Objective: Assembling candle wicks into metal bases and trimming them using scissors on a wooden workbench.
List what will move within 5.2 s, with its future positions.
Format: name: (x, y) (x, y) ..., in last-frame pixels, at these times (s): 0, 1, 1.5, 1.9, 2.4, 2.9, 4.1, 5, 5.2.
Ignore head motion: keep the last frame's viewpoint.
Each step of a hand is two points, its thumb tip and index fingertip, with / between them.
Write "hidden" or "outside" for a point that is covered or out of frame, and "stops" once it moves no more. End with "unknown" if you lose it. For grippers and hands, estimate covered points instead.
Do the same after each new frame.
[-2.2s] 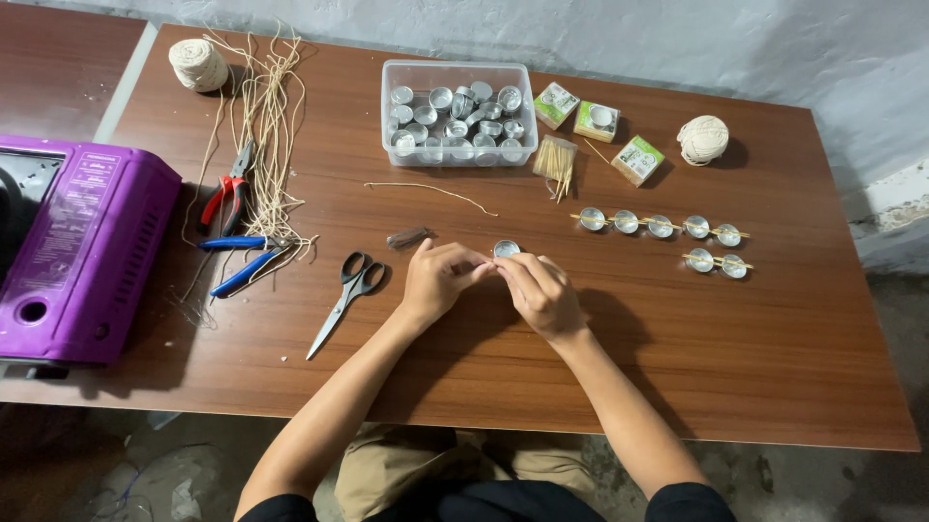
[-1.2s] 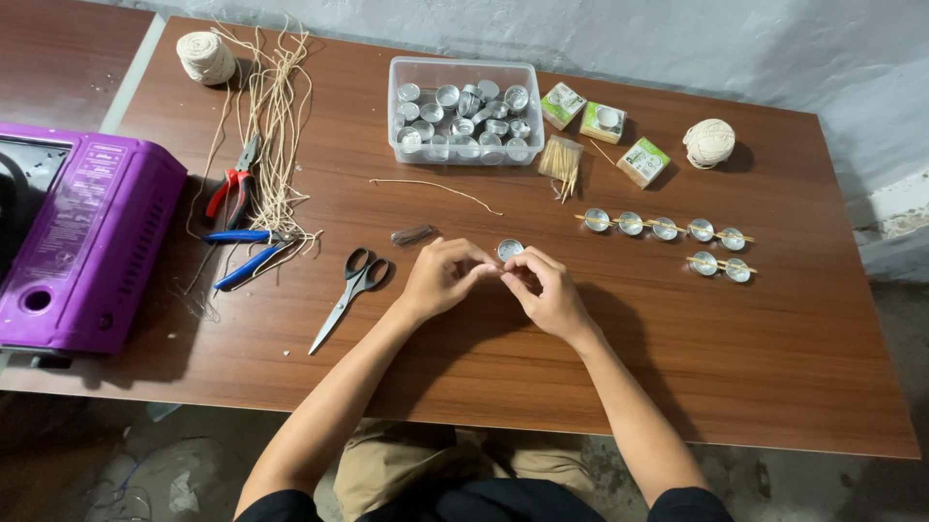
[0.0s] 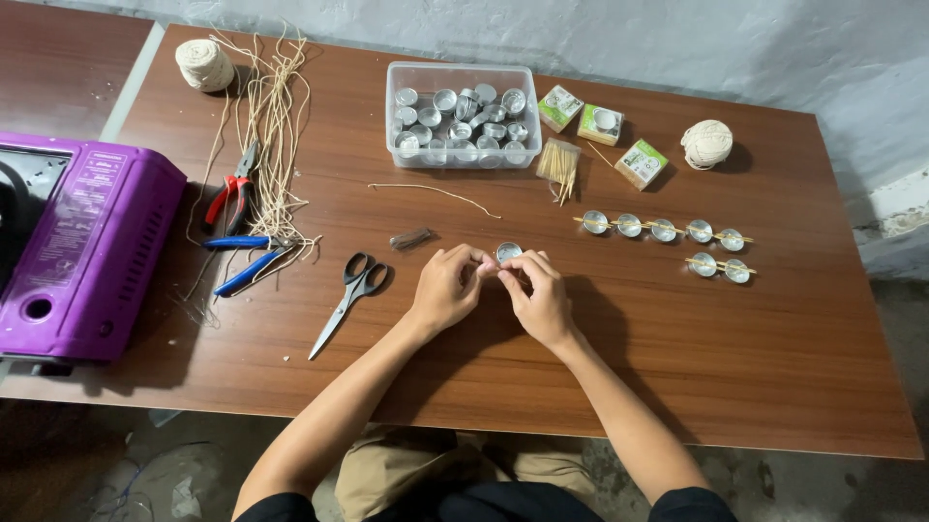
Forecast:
black-handled scissors: (348, 299) (348, 299) (348, 299) (348, 299) (348, 299) (348, 299) (348, 299) (388, 302) (448, 298)
left hand: (490, 268)/(485, 267) (484, 255)/(484, 253) (490, 260)/(481, 241) (494, 265)/(483, 243) (494, 262)/(486, 246) (487, 256)/(482, 250) (451, 251)/(441, 234) (390, 310)/(389, 302) (435, 307)/(434, 295)
right hand: (501, 272)/(502, 270) (502, 266)/(502, 264) (505, 266)/(502, 265) (503, 269)/(501, 267) (501, 269)/(499, 266) (502, 269)/(499, 264) (498, 278)/(494, 275) (466, 314)/(456, 297) (468, 309)/(458, 298)

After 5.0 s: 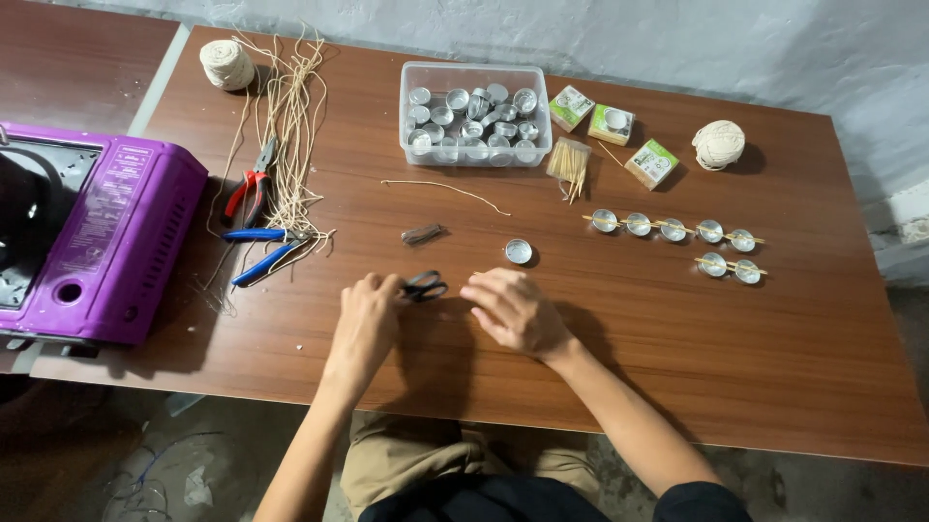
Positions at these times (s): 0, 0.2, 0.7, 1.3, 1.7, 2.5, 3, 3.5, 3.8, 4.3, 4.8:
black-handled scissors: (398, 293) (456, 290) (518, 244) (565, 230) (533, 241) (527, 241) (525, 242) (523, 243) (520, 242) (517, 242) (545, 232)
long strand of wick string: (447, 186) (447, 186) (447, 186) (434, 187) (436, 204) (440, 213) (438, 208) (438, 213) (437, 216) (437, 219) (391, 183)
left hand: (400, 302)/(398, 294) (443, 300)/(443, 289) (486, 226)/(499, 193) (489, 195)/(487, 190) (507, 197)/(504, 192) (512, 217)/(510, 215) (514, 220)/(509, 218) (515, 221)/(511, 219) (511, 216)/(508, 214) (507, 215)/(504, 215) (466, 197)/(462, 192)
right hand: (474, 306)/(464, 289) (475, 301)/(466, 289) (540, 270)/(537, 247) (546, 248)/(551, 234) (530, 263)/(516, 253) (516, 266)/(507, 262) (515, 267)/(505, 266) (514, 265)/(506, 272) (506, 266)/(503, 270) (502, 269)/(500, 263) (531, 251)/(520, 240)

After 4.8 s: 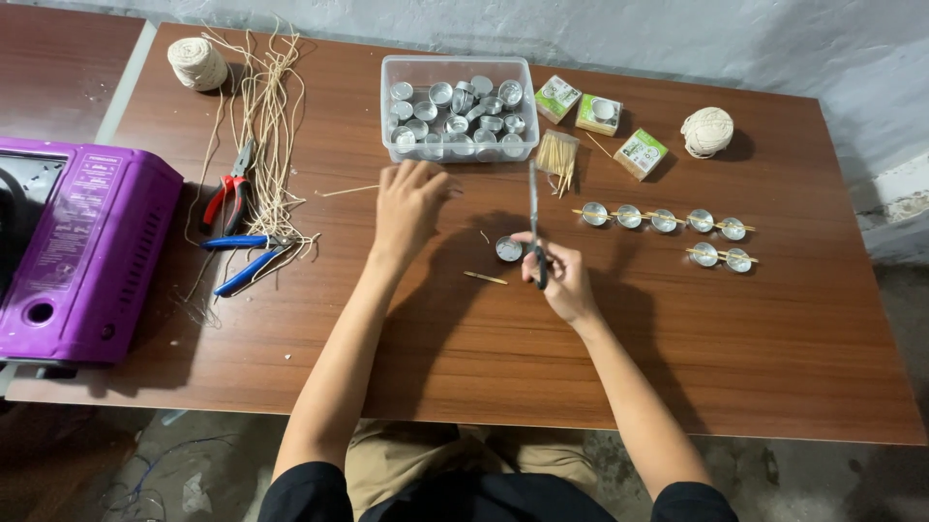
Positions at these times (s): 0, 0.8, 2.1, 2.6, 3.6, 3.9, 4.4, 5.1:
black-handled scissors: (536, 236) (547, 230) (328, 306) (337, 303) stops
toothpick wick holder: (486, 277) (486, 277) (486, 277) (486, 277) (518, 248) (519, 256) stops
long strand of wick string: (374, 187) (436, 199) (453, 200) stops
left hand: (453, 198)/(449, 192) (506, 198)/(505, 196) (356, 321)/(322, 293) (391, 309)/(382, 289) (497, 258)/(494, 234) (500, 263)/(490, 241) (497, 263)/(483, 241) (495, 266)/(478, 245)
right hand: (522, 252)/(511, 240) (529, 245)/(529, 223) (514, 270)/(518, 240) (497, 252)/(502, 243) (548, 240)/(552, 229) (531, 252)/(535, 240) (527, 258)/(532, 245) (525, 259)/(524, 257)

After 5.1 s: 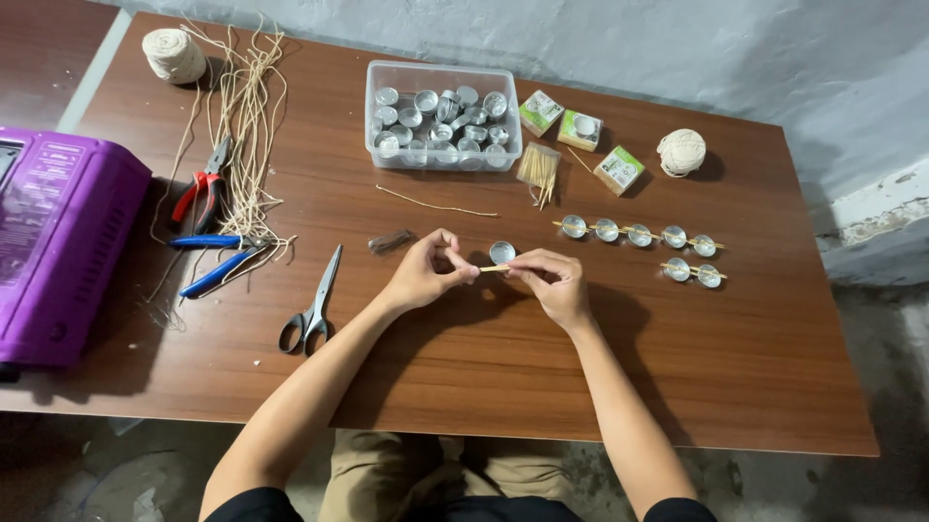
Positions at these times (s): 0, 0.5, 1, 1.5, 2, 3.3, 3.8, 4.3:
left hand: (475, 275)/(459, 253) (479, 273)/(483, 263) (476, 270)/(481, 259) (477, 277)/(481, 266) (480, 274)/(485, 261) (480, 277)/(482, 266) (480, 275)/(481, 258) (482, 268)/(479, 249)

